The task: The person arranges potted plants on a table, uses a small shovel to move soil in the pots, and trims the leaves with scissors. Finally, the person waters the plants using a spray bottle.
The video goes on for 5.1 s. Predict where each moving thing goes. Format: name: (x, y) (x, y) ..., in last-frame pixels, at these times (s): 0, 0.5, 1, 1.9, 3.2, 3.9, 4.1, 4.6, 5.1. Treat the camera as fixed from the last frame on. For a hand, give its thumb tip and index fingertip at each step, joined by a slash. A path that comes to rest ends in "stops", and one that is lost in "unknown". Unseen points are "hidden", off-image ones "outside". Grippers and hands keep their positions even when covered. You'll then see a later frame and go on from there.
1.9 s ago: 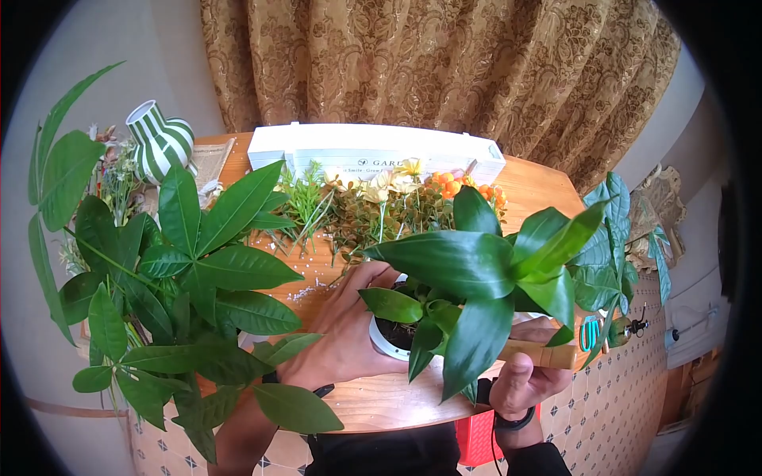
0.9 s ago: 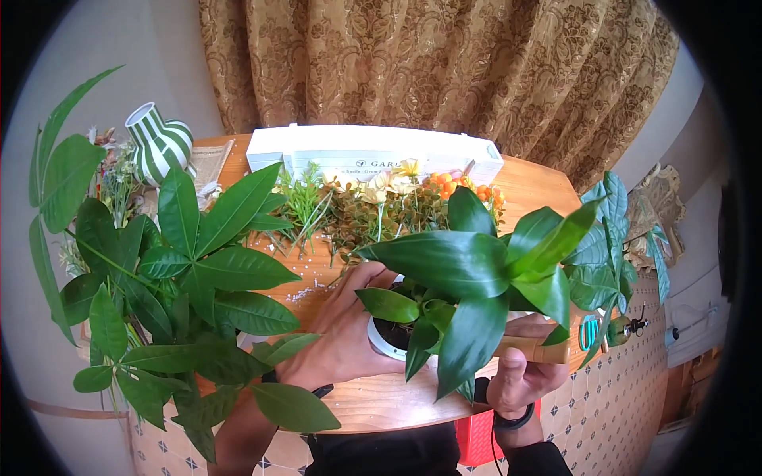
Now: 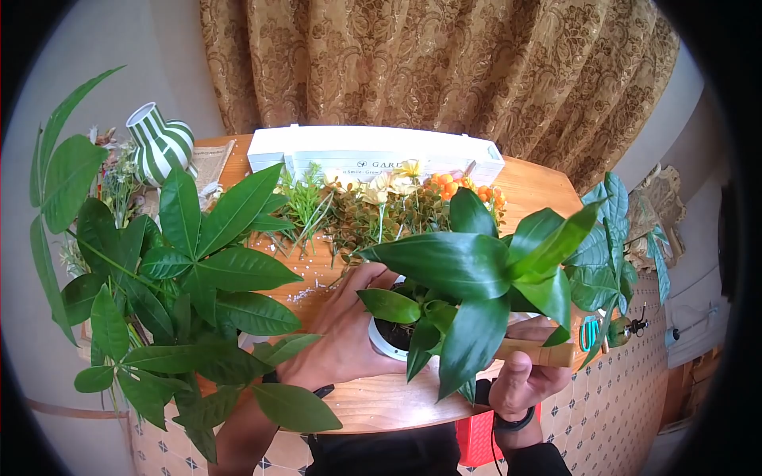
left hand: (416, 367)/(420, 303) (421, 370)/(417, 306) (419, 370)/(415, 306) (420, 372)/(416, 303) (350, 282)/(339, 280) (336, 295)/(338, 261) (344, 291)/(343, 254) (357, 286)/(363, 276) (362, 275)/(384, 279)

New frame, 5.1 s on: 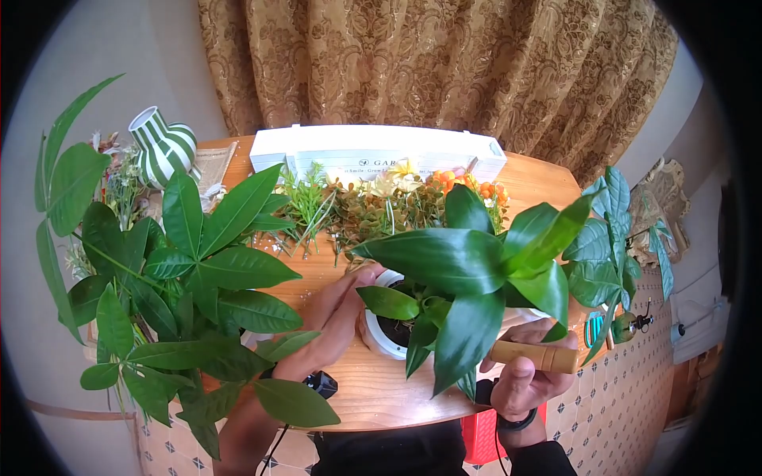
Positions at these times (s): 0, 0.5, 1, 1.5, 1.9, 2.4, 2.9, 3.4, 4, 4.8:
small shovel with wooden handle: (501, 351) (498, 348) (506, 347) (541, 347) (539, 354) (499, 345) stops
left hand: (363, 273)/(386, 276) (391, 315)/(375, 259) (414, 369)/(412, 278) (413, 363)/(401, 270) (415, 361)/(404, 273) (418, 355)/(408, 263) (416, 358)/(407, 262) (416, 359)/(407, 264) (415, 358)/(408, 266) (419, 371)/(401, 274)
right hand: (495, 367)/(516, 342) (476, 360)/(503, 341) (485, 358)/(513, 337) (493, 350)/(517, 330) (485, 357)/(514, 339) (482, 361)/(512, 335) (480, 358)/(511, 336) (470, 357)/(508, 336) (466, 358)/(504, 333) (466, 352)/(502, 334)

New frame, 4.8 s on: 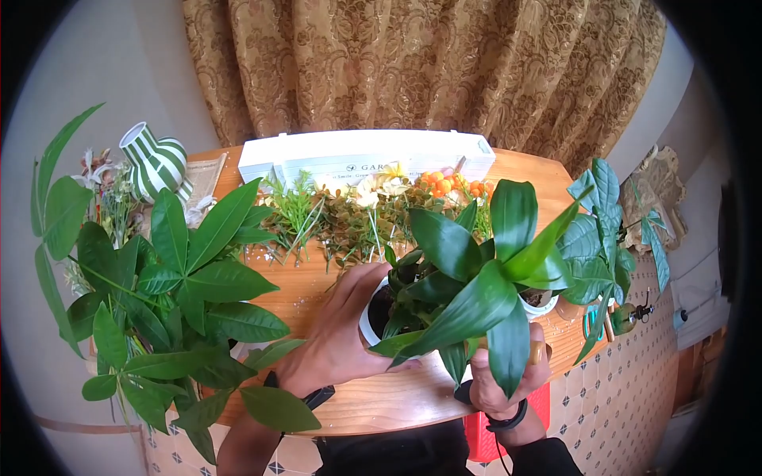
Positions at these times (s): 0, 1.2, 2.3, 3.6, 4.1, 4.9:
dracaena plant in white pot: (449, 293) (445, 293) (441, 292) (436, 291) stops
small shovel with wooden handle: (483, 344) (534, 337) (525, 354) (516, 370) (519, 366) (524, 333)
right hand: (453, 355)/(490, 336) (563, 343)/(564, 318) (523, 366)/(551, 340) (495, 381)/(520, 348) (507, 388)/(532, 353) (572, 338)/(570, 317)

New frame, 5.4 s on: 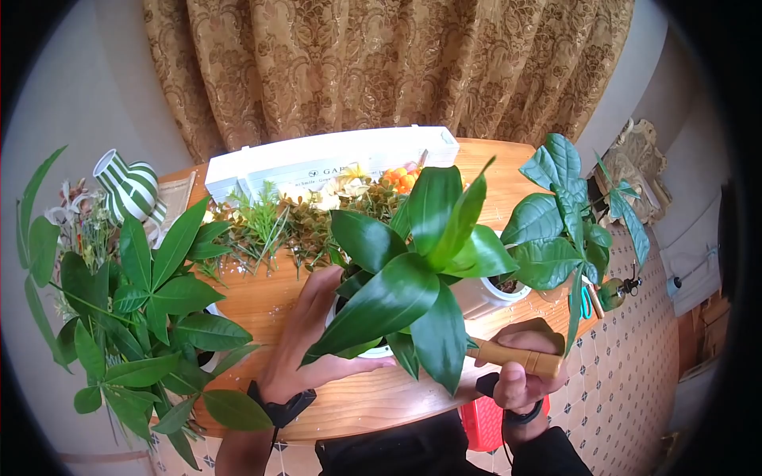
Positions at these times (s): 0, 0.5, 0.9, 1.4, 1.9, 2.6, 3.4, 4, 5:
dracaena plant in white pot: (396, 286) (396, 285) (399, 286) (404, 286) (403, 286) (404, 287) (378, 294) (376, 297) (387, 296)
small shovel with wooden handle: (483, 350) (480, 359) (486, 370) (489, 368) (489, 367) (491, 368) (498, 360) (532, 334) (552, 337)
left hand: (383, 366)/(364, 288) (385, 365)/(363, 288) (381, 367)/(361, 296) (387, 365)/(359, 305) (386, 361)/(370, 305) (387, 363)/(361, 303) (388, 365)/(373, 318) (401, 363)/(377, 300) (514, 350)/(500, 286)
right hand: (504, 369)/(537, 327) (502, 379)/(518, 350) (467, 386)/(491, 359) (420, 373)/(468, 345) (418, 375)/(465, 344) (423, 372)/(465, 341) (546, 370)/(539, 346) (571, 325)/(555, 324) (584, 327)/(568, 329)

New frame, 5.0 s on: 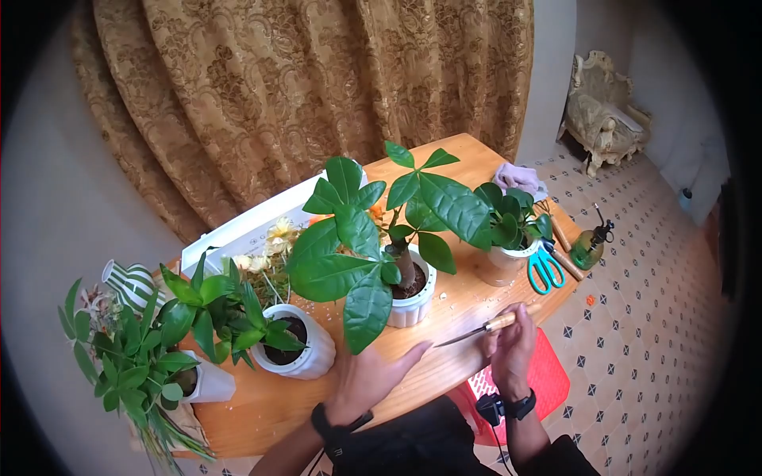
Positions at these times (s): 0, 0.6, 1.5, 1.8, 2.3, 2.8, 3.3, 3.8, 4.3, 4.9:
small shovel with wooden handle: (489, 326) (466, 294) (462, 266) (460, 269) (468, 280) (471, 292) (474, 288) (468, 270) (474, 275) (468, 268)
left hand: (423, 351)/(379, 297) (420, 305)/(384, 260) (429, 302)/(389, 255) (429, 313)/(402, 269) (433, 313)/(391, 250) (435, 324)/(405, 267) (434, 320)/(402, 261) (438, 316)/(399, 253) (435, 317)/(409, 258) (439, 315)/(408, 257)
right hand: (527, 306)/(508, 313) (477, 291)/(480, 287) (458, 282)/(464, 256) (461, 288)/(476, 262) (460, 300)/(457, 265) (459, 320)/(467, 276) (464, 308)/(463, 275) (464, 292)/(471, 264) (454, 298)/(453, 264) (451, 294)/(455, 247)

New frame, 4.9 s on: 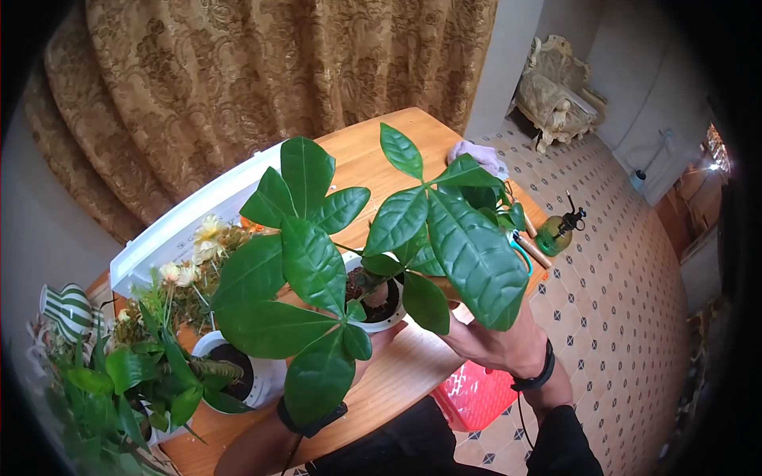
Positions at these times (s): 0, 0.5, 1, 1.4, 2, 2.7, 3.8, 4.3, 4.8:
left hand: (407, 332)/(364, 267) (414, 323)/(378, 274) (410, 333)/(367, 269) (412, 332)/(371, 276) (408, 334)/(369, 270) (392, 324)/(368, 276) (402, 326)/(363, 270) (398, 324)/(362, 270) (410, 325)/(366, 271)

